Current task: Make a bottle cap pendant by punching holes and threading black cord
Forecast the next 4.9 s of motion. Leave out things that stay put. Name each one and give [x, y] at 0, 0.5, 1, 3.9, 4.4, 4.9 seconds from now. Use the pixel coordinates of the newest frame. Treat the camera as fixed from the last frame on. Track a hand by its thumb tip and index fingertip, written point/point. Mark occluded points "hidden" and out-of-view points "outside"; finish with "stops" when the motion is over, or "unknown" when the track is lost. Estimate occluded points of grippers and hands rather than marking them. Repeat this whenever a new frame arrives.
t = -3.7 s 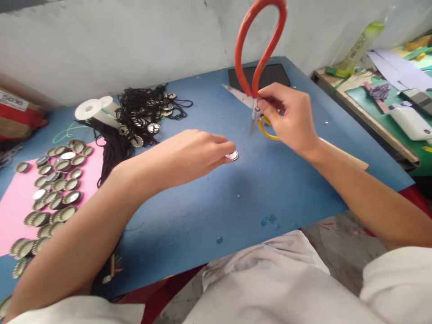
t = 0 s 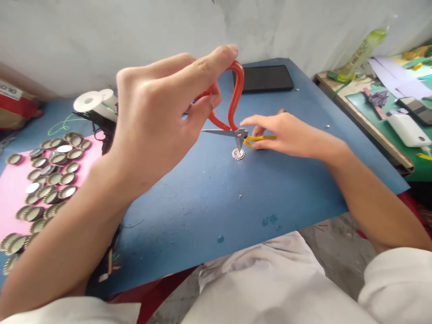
wooden-handled hammer: [318, 144] [318, 144] [315, 144] [323, 167] [320, 165] [319, 162]
left hand: [208, 94]/[234, 55] [216, 95]/[249, 60] [231, 92]/[255, 56] [226, 92]/[252, 61] [226, 93]/[254, 68] [228, 84]/[243, 73]
right hand: [252, 143]/[241, 134] [281, 135]/[274, 130] [330, 162]/[335, 164] [348, 183]/[354, 200] [336, 183]/[339, 199] [335, 182]/[343, 197]

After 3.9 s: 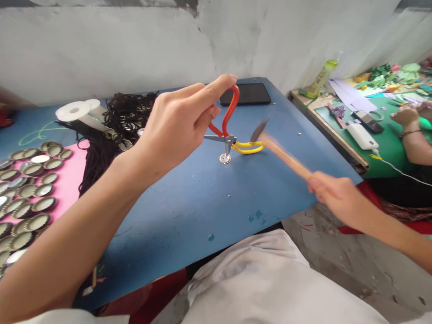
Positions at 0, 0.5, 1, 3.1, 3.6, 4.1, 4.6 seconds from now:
wooden-handled hammer: [294, 165] [293, 164] [292, 162] hidden [299, 149] [338, 98] [297, 155]
left hand: [212, 106]/[232, 83] [213, 106]/[234, 88] [214, 99]/[226, 91] [191, 107]/[204, 98] [189, 106]/[201, 97] [189, 108]/[201, 95] [191, 110]/[206, 98]
right hand: [314, 177]/[322, 192] [307, 179]/[312, 193] [306, 178]/[315, 191] unknown

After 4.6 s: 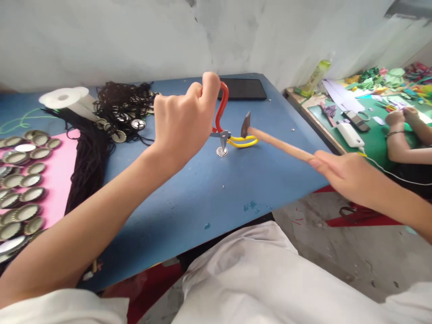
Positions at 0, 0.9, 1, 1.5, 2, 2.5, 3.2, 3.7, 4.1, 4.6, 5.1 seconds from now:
scissors with red and yellow handles: [222, 134] [222, 133] [222, 135] [222, 134] [223, 135] [234, 127] [252, 111] [250, 131] [249, 140] [244, 152] [255, 135]
metal bottle cap: [221, 151] [221, 151] [221, 151] [221, 151] [221, 151] [222, 142] [223, 130] [218, 122] [220, 121] [219, 132] [223, 116]
wooden-handled hammer: [289, 148] [279, 156] [286, 149] [301, 140] [303, 150] stops
left hand: [188, 101]/[202, 89] [188, 102]/[203, 93] [188, 104]/[203, 94] [197, 102]/[209, 96] [201, 108]/[219, 97] [222, 99]/[243, 84] [222, 124]/[228, 133] [215, 125]/[223, 127] [217, 125]/[224, 125] [219, 129]/[218, 144] [217, 122]/[224, 112]
right hand: [306, 162]/[319, 175] [302, 164]/[315, 178] [306, 161]/[319, 176] [314, 152]/[324, 160] [240, 149]/[235, 136] [222, 138]/[223, 140] [239, 118]/[240, 123] [234, 131]/[227, 131] [233, 135]/[222, 134] [232, 137]/[219, 143] [235, 128]/[225, 125]

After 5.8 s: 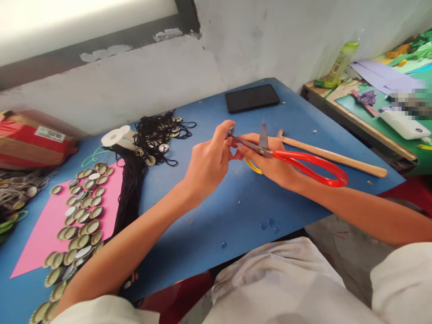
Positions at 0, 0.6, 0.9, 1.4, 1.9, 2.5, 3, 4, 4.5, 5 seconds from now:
scissors with red and yellow handles: [268, 153] [259, 143] [266, 150] [260, 154] [269, 144] [270, 140] [262, 158] [256, 159] [254, 159] [254, 164]
metal bottle cap: [230, 132] [225, 139] [234, 144] [229, 140] [228, 140] [224, 141] [230, 139] [229, 140] [229, 140] [229, 144]
left hand: [226, 141]/[233, 127] [222, 146]/[231, 133] [228, 151]/[233, 138] [229, 141]/[233, 139] [233, 143]/[234, 131] [237, 146]/[224, 143] [231, 138]/[221, 155] [231, 138]/[222, 158] [224, 146]/[232, 139] [222, 158]/[232, 151]
right hand: [236, 148]/[230, 146] [233, 149]/[232, 140] [239, 148]/[234, 148] [244, 152]/[233, 151] [242, 146]/[235, 145] [239, 148]/[232, 144] [242, 150]/[232, 149] [242, 152]/[235, 154] [243, 152]/[233, 151] [243, 156]/[237, 160]

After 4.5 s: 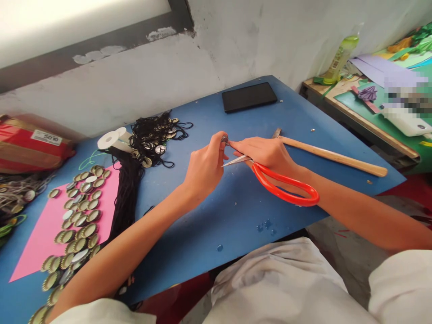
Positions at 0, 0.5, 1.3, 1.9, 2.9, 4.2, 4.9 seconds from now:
scissors with red and yellow handles: [250, 159] [250, 165] [248, 183] [248, 178] [253, 158] [248, 180] [246, 186]
metal bottle cap: [225, 140] [225, 145] [223, 162] [225, 157] [226, 139] [227, 152] [229, 164]
left hand: [219, 147]/[227, 140] [218, 159]/[228, 151] [211, 174]/[217, 178] [219, 164]/[223, 169] [222, 146]/[231, 141] [213, 162]/[222, 162] [214, 171]/[221, 176]
right hand: [239, 153]/[229, 152] [238, 157]/[233, 161] [236, 171]/[231, 172] [239, 163]/[237, 168] [239, 152]/[231, 155] [238, 167]/[232, 170] [235, 176]/[234, 177]

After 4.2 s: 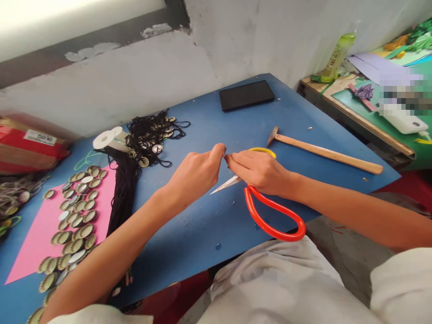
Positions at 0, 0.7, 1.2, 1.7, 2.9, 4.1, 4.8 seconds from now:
scissors with red and yellow handles: [246, 179] [244, 185] [242, 190] [242, 191] [247, 180] [246, 165] [249, 160]
metal bottle cap: [225, 151] [227, 163] [226, 167] [226, 170] [226, 165] [222, 143] [227, 142]
left hand: [210, 162]/[219, 161] [212, 170]/[219, 175] [212, 173]/[217, 179] [215, 173]/[219, 181] [215, 168]/[219, 177] [220, 148]/[229, 146] [220, 149]/[226, 140]
right hand: [235, 166]/[230, 168] [233, 175]/[231, 176] [233, 177]/[233, 181] [236, 178]/[237, 183] [237, 169]/[236, 174] [235, 158]/[227, 159] [234, 154]/[232, 156]

